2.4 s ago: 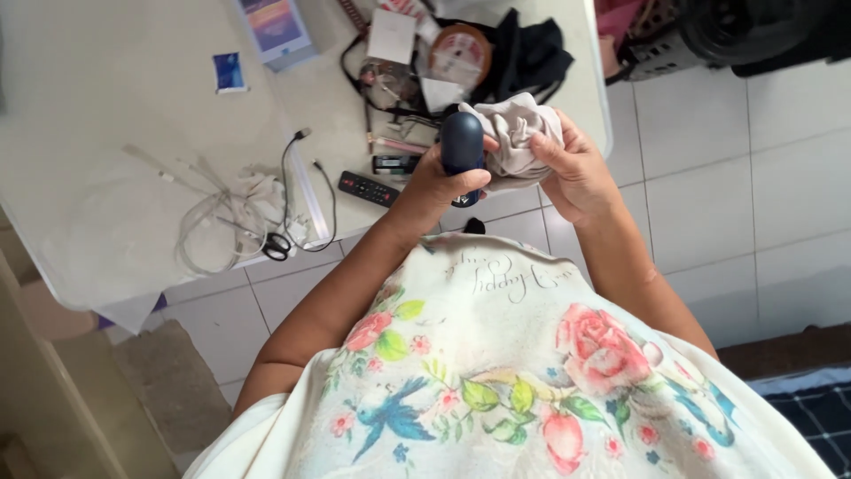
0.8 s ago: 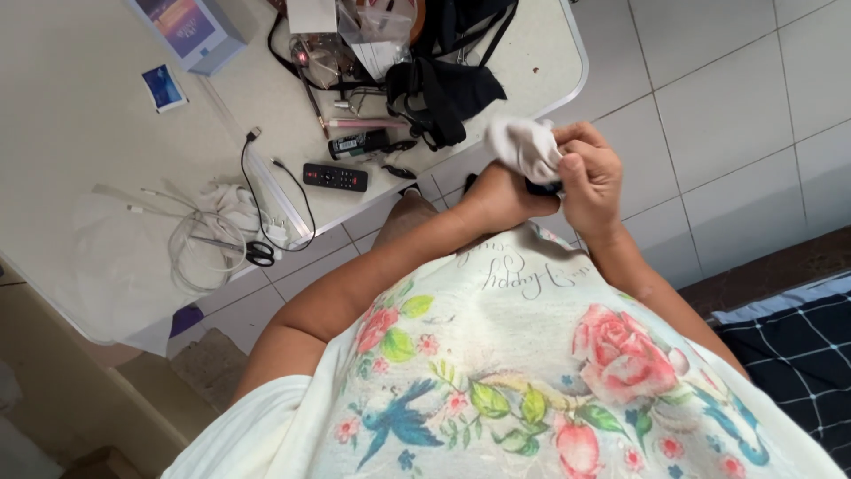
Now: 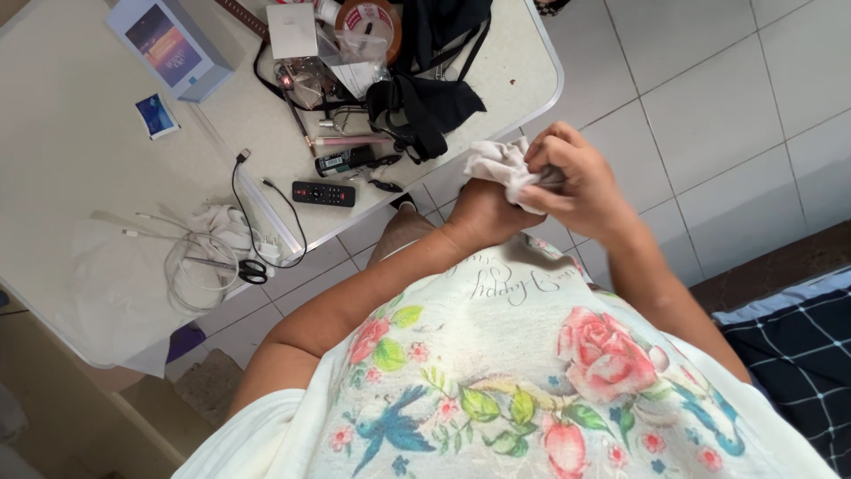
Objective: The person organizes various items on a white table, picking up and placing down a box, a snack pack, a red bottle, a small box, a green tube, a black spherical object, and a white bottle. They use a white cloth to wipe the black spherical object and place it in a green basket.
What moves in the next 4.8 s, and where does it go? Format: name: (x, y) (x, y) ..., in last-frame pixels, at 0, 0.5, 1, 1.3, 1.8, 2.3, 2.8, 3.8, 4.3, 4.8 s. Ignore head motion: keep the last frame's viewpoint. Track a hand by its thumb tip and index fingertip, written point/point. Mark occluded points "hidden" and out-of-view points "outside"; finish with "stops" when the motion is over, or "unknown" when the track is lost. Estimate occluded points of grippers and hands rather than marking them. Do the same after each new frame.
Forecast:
dark blue roll-on deodorant bottle: hidden hidden (505, 171) (504, 176) (493, 120) (512, 71) (426, 38) (422, 31) (425, 42) (429, 39)
white cloth: (508, 168) (489, 148) (500, 139) (502, 136) (481, 80) (455, 48) (410, 13) (420, 8) (443, 7) (467, 8)
left hand: (544, 212)/(531, 180) (534, 186)/(519, 174) (534, 188)/(526, 174) (525, 196)/(522, 156) (536, 128)/(509, 87) (479, 75)/(506, 55) (433, 60)/(451, 49) (416, 62)/(439, 43) (418, 34)/(413, 25) (408, 37)/(407, 22)
right hand: (521, 197)/(532, 172) (494, 150)/(514, 147) (525, 125)/(521, 130) (521, 133)/(522, 129) (504, 79)/(506, 67) (463, 9)/(456, 12) (455, 13)/outside (458, 31)/(422, 5) (461, 24)/(429, 14) outside/(440, 13)

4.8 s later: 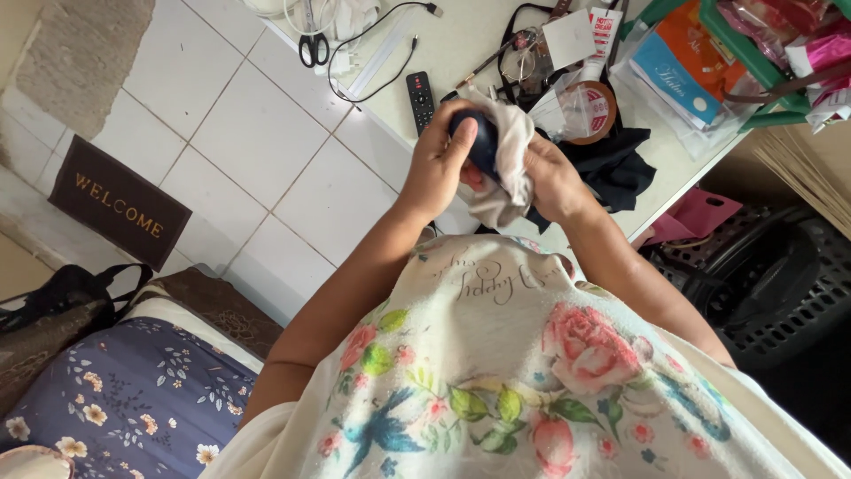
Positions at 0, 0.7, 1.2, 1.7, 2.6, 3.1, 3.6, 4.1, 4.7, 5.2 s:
dark blue roll-on deodorant bottle: (476, 141) (496, 158) (499, 157) (542, 167) hidden hidden hidden hidden hidden hidden
white cloth: (507, 157) (517, 146) (543, 126) (562, 105) (568, 147) (480, 188) (491, 195) (511, 194) (530, 237) (499, 116)
green bottle with black cap: (453, 101) (453, 101) (453, 101) (453, 101) (453, 101) (453, 101) (453, 101) (453, 101) (453, 101) (475, 167)
left hand: (472, 125)/(481, 115) (504, 176)/(497, 141) (510, 177)/(495, 131) (552, 167)/(553, 139) (572, 153)/(566, 121) (480, 195)/(472, 175) (496, 200)/(486, 177) (486, 181)/(482, 165) (417, 113)/(436, 96) (483, 184)/(469, 145)
right hand: (517, 143)/(495, 135) (523, 139)/(505, 141) (537, 143)/(544, 132) (557, 161)/(554, 130) unknown

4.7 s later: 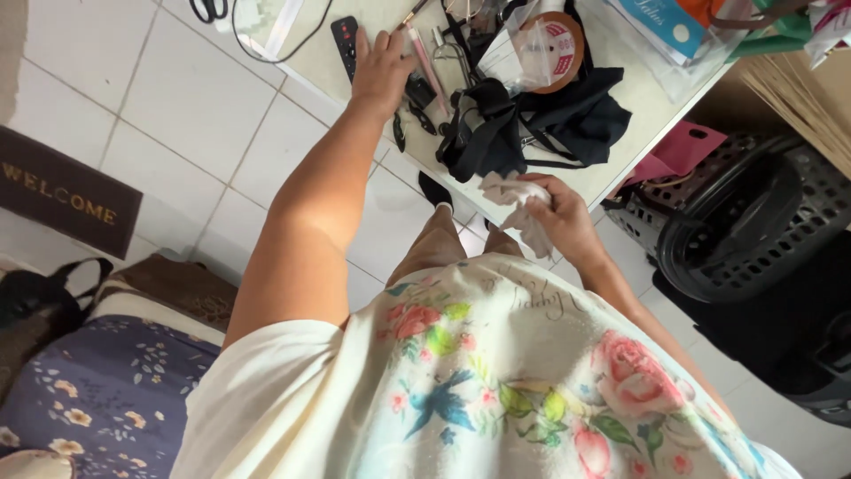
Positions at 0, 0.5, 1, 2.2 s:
white cloth: (521, 208) (488, 83) (541, 143) (458, 167)
green bottle with black cap: (416, 88) (471, 147) (531, 156) (384, 146)
left hand: (391, 78)/(410, 57) (473, 157)/(456, 116) (525, 163)/(502, 135) (396, 128)/(368, 120)
right hand: (528, 198)/(524, 187) (502, 140)/(503, 97) (548, 139)/(521, 124) (449, 154)/(450, 145)

